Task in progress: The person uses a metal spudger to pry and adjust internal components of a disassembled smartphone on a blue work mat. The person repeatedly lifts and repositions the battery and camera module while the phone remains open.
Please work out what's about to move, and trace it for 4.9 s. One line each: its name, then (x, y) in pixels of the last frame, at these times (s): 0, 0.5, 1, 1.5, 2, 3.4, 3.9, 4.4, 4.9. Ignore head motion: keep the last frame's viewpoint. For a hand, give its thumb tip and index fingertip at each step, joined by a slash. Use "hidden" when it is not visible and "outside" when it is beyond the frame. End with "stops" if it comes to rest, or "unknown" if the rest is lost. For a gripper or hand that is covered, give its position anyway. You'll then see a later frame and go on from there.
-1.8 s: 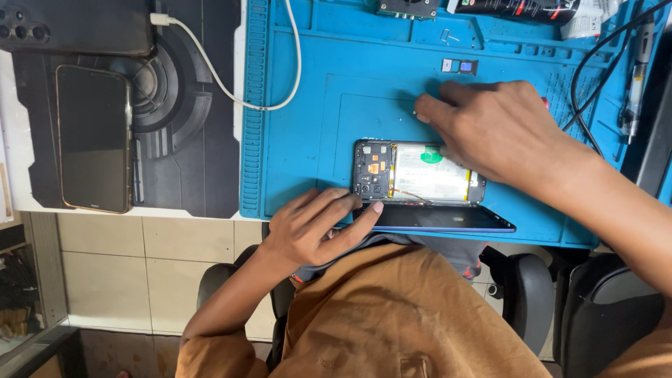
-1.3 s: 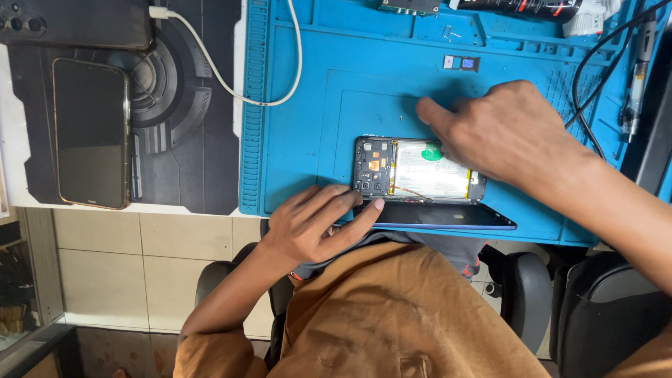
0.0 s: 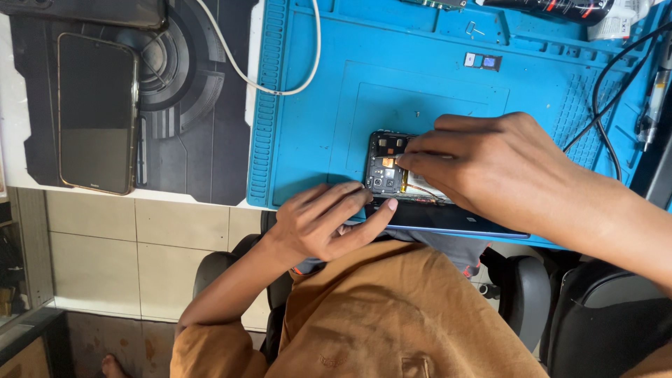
silver precision screwdriver with red cap: (430, 159) (426, 160) (433, 152) (440, 144) (447, 135) (436, 135) (418, 142) (417, 142) (412, 144)
opened smartphone with blue back cover: (422, 183) (418, 186) (485, 152) (406, 205) (434, 176) (434, 176) (428, 177) (413, 184) (491, 146)
left hand: (375, 208)/(394, 201) (376, 207)/(396, 200) (371, 206)/(393, 206) (375, 204)/(395, 201) (363, 206)/(394, 203) (358, 201)/(395, 197) (368, 203)/(393, 199) (363, 200)/(393, 197) (369, 207)/(390, 205)
right hand: (437, 176)/(409, 156) (442, 175)/(397, 155) (415, 154)/(417, 141) (419, 157)/(424, 142) (440, 153)/(461, 132) (442, 152)/(437, 137) (424, 156)/(423, 140) (433, 165)/(412, 142) (430, 168)/(429, 155)

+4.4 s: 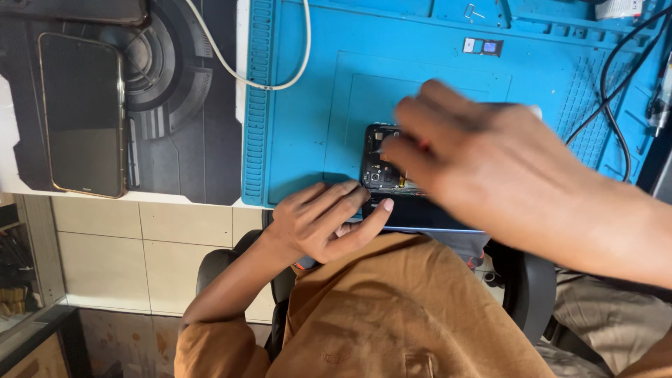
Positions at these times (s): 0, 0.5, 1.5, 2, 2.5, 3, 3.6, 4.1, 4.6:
silver precision screwdriver with red cap: (412, 142) (406, 144) (396, 147) (409, 141) (422, 135) (457, 103) (465, 108) (473, 95) (482, 80)
opened smartphone with blue back cover: (410, 184) (493, 142) (401, 197) (401, 188) (419, 179) (433, 173) stops
right hand: (429, 165)/(405, 143) (427, 167)/(425, 154) (447, 158)/(391, 140) (437, 153)/(419, 135) (451, 170)/(412, 141) (481, 116)/(445, 95) (466, 140)/(416, 96) (468, 136)/(427, 85) (443, 109)/(427, 93)

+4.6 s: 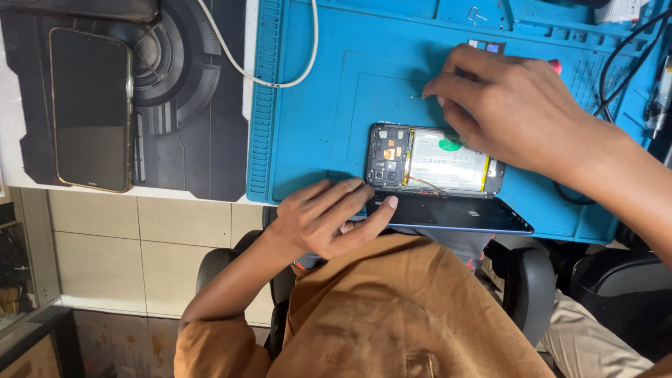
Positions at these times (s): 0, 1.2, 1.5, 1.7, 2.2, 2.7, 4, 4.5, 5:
silver precision screwdriver with red cap: (485, 82) (479, 90) (461, 94) (466, 81) (448, 128) (439, 126) hidden hidden hidden
opened smartphone with blue back cover: (436, 171) (436, 172) (435, 171) (437, 172) (435, 173) (433, 172) (409, 197) (415, 193) (408, 192)
right hand: (447, 109)/(432, 94) (461, 98)/(458, 85) (437, 98)/(435, 90) (436, 90)/(422, 68) (475, 151)/(434, 120) (462, 146)/(427, 124) (429, 119)/(431, 122) (390, 123)/(441, 126) (431, 120)/(439, 121)

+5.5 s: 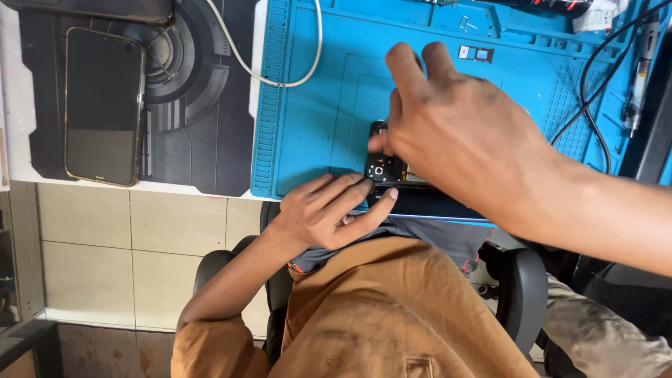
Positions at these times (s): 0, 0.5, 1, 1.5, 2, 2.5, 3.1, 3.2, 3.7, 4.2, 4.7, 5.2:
silver precision screwdriver with red cap: hidden hidden hidden hidden hidden hidden hidden hidden hidden (438, 109) (387, 114) (370, 119)
opened smartphone with blue back cover: (410, 181) (409, 194) (411, 188) (412, 185) (411, 182) (420, 180) (421, 179) (421, 180) (423, 176) (429, 167) (422, 179) (418, 179)
right hand: (442, 119)/(435, 108) (419, 138)/(414, 132) (430, 131)/(429, 126) (400, 115)/(431, 115) (417, 112)/(414, 104) (404, 137)/(403, 70) (448, 120)/(402, 89) (446, 122)/(399, 101) (401, 131)/(429, 105) (467, 127)/(442, 108) (381, 150)/(390, 118) (382, 131)/(386, 119)

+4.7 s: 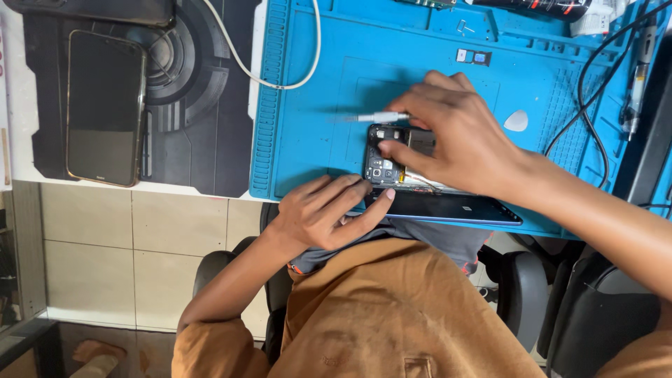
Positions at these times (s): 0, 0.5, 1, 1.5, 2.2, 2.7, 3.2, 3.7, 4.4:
silver precision screwdriver with red cap: (391, 117) (374, 121) (362, 131) (378, 101) (429, 105) (429, 105) (425, 107) (424, 108) (427, 95)
opened smartphone with blue back cover: (425, 181) (421, 181) (425, 178) (428, 170) stops
right hand: (385, 151)/(393, 120) (385, 134)/(389, 121) (390, 136)/(388, 116) (390, 123)/(387, 96) (452, 123)/(412, 102) (448, 125)/(413, 103) (449, 125)/(407, 101) (447, 129)/(407, 103) (459, 114)/(430, 91)

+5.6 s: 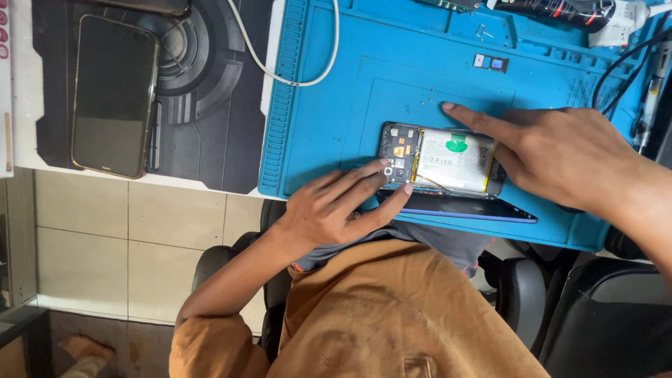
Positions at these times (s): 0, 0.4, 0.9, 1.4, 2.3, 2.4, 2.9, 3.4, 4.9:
silver precision screwdriver with red cap: hidden (474, 132) (451, 153) (415, 158) hidden hidden hidden (414, 148) (498, 116)
opened smartphone with blue back cover: (442, 168) (442, 166) (428, 170) (412, 150) (451, 136) (394, 185) (406, 157) (401, 168) (442, 163)
left hand: (385, 194)/(409, 186) (381, 193)/(407, 189) (377, 197)/(415, 194) (378, 200)/(412, 192) (372, 201)/(403, 200) (376, 198)/(407, 194) (369, 195)/(410, 193) (366, 196)/(408, 193) (372, 197)/(409, 194)
right hand: (498, 155)/(458, 112) (484, 143)/(484, 121) (442, 176)/(426, 158) (438, 173)/(404, 150) (430, 161)/(395, 145) (430, 145)/(413, 111) (453, 145)/(410, 119) (437, 162)/(424, 149) (522, 141)/(461, 112)

